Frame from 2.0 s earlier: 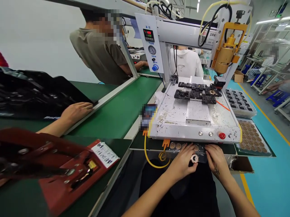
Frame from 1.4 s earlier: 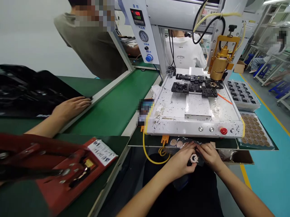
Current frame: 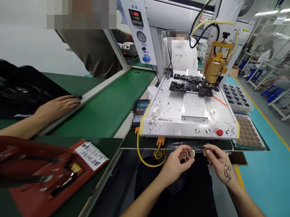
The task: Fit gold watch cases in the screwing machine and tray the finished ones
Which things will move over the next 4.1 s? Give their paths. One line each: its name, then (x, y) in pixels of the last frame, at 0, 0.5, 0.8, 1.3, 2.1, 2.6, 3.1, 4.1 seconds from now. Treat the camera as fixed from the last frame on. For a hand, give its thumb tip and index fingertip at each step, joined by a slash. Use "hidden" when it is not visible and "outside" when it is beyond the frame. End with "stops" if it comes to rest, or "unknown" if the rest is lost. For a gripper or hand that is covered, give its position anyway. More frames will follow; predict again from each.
gold watch case: (190, 154) (177, 163) (177, 165) (176, 167) (179, 169) (181, 167) (175, 164) (138, 195)
round bronze case back: (205, 153) (192, 161) (194, 163) (186, 165) (179, 170) (181, 167) (175, 164) (138, 195)
left hand: (193, 159)/(191, 151) (176, 160)/(181, 153) (174, 164)/(181, 154) (175, 166)/(182, 154) (177, 169)/(185, 156) (182, 173)/(185, 158) (177, 169)/(176, 160) (132, 188)/(128, 179)
right hand: (207, 150)/(204, 147) (194, 157)/(195, 159) (197, 159)/(199, 164) (190, 161)/(194, 167) (185, 164)/(189, 171) (187, 166)/(191, 169) (180, 160)/(182, 163) (161, 179)/(148, 174)

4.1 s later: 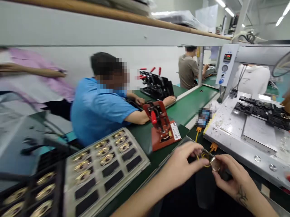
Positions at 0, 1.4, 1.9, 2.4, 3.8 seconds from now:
gold watch case: (215, 164) (164, 134) (152, 140) (142, 142) hidden
gold watch case: (165, 136) (162, 136) (125, 141) (126, 147) (142, 169)
round bronze case back: (215, 164) (164, 134) (152, 140) (142, 142) hidden
left hand: (207, 159)/(205, 152) (163, 139)/(162, 137) (119, 148)/(123, 142) (114, 156)/(122, 145) (119, 189)/(122, 181)
right hand: (216, 171)/(213, 159) (167, 135)/(170, 134) (162, 140)/(164, 136) unknown

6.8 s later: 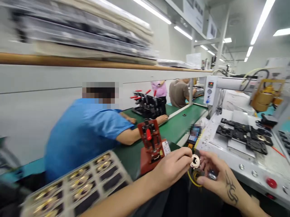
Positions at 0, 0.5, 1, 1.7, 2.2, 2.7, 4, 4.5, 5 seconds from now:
gold watch case: (195, 161) (252, 161) outside (286, 137) (267, 133) (259, 134) (258, 126) stops
gold watch case: (261, 138) (261, 138) hidden hidden (267, 121) (247, 130) (230, 192) (228, 196) (228, 186)
left hand: (190, 162)/(193, 167) (243, 159)/(251, 162) (262, 136)/(259, 133) (263, 136)/(260, 133) (267, 127)/(265, 124) (246, 137)/(249, 132) (226, 200)/(235, 191) (225, 203)/(233, 196) (228, 191)/(232, 185)
right hand: (197, 178)/(198, 154) (243, 168)/(245, 158) outside (282, 137)/(283, 139) (262, 136)/(266, 136) (257, 135)/(257, 134) (241, 189)/(236, 185) (235, 193)/(231, 184) (243, 215)/(236, 208)

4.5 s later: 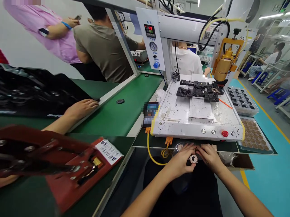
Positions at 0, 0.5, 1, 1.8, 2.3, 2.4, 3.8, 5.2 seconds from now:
gold watch case: (193, 159) (193, 151) (194, 154) (189, 156) (186, 162) (186, 163) (189, 163) (163, 180)
round bronze case back: hidden hidden hidden (202, 155) (203, 164) (202, 165) (190, 163) (167, 175)
left hand: (192, 165)/(198, 157) (193, 155)/(196, 149) (193, 160)/(197, 153) (193, 159)/(191, 150) (185, 161)/(191, 152) (185, 162)/(191, 152) (191, 169)/(193, 156) (172, 174)/(173, 174)
right hand: (199, 153)/(195, 148) (205, 165)/(201, 164) (208, 150)/(206, 150) (202, 152)/(204, 154) (205, 161)/(207, 167) (204, 161)/(206, 167) (194, 164)/(197, 171) (178, 178)/(161, 172)

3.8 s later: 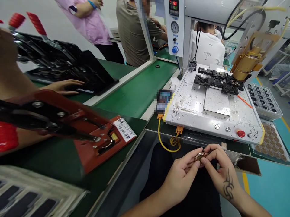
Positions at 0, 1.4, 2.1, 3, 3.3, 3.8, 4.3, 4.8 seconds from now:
gold watch case: (107, 145) (107, 145) (107, 145) (101, 144) (62, 166) outside outside (49, 210)
gold watch case: (201, 156) (180, 162) (134, 141) (113, 134) (104, 144) (99, 151) stops
round bronze case back: hidden hidden (52, 171) (86, 151) (25, 184) hidden hidden outside
round bronze case back: (201, 156) (179, 164) (107, 159) (99, 140) (89, 150) (22, 183) hidden hidden
red-handled toggle press lever: (7, 136) (7, 136) outside outside outside outside outside outside
left hand: (202, 162)/(204, 149) (183, 163)/(183, 163) unknown
right hand: (205, 158)/(207, 165) (187, 168)/(173, 159) (140, 150)/(135, 138) (113, 140)/(113, 137) (98, 147)/(99, 141) outside/(42, 98) outside (60, 193)/(56, 195)

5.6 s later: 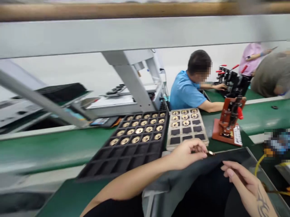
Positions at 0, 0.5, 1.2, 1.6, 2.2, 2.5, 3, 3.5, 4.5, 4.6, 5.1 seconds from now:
gold watch case: (210, 153) (154, 148) (144, 138) hidden hidden hidden hidden hidden hidden hidden hidden
gold watch case: (186, 123) (186, 123) (185, 121) (258, 156) outside hidden hidden hidden hidden hidden hidden
left hand: (207, 155)/(204, 153) (154, 149)/(153, 153) (188, 121)/(185, 121) (251, 149)/(254, 156) unknown
right hand: (229, 172)/(224, 164) (231, 181)/(227, 173) unknown

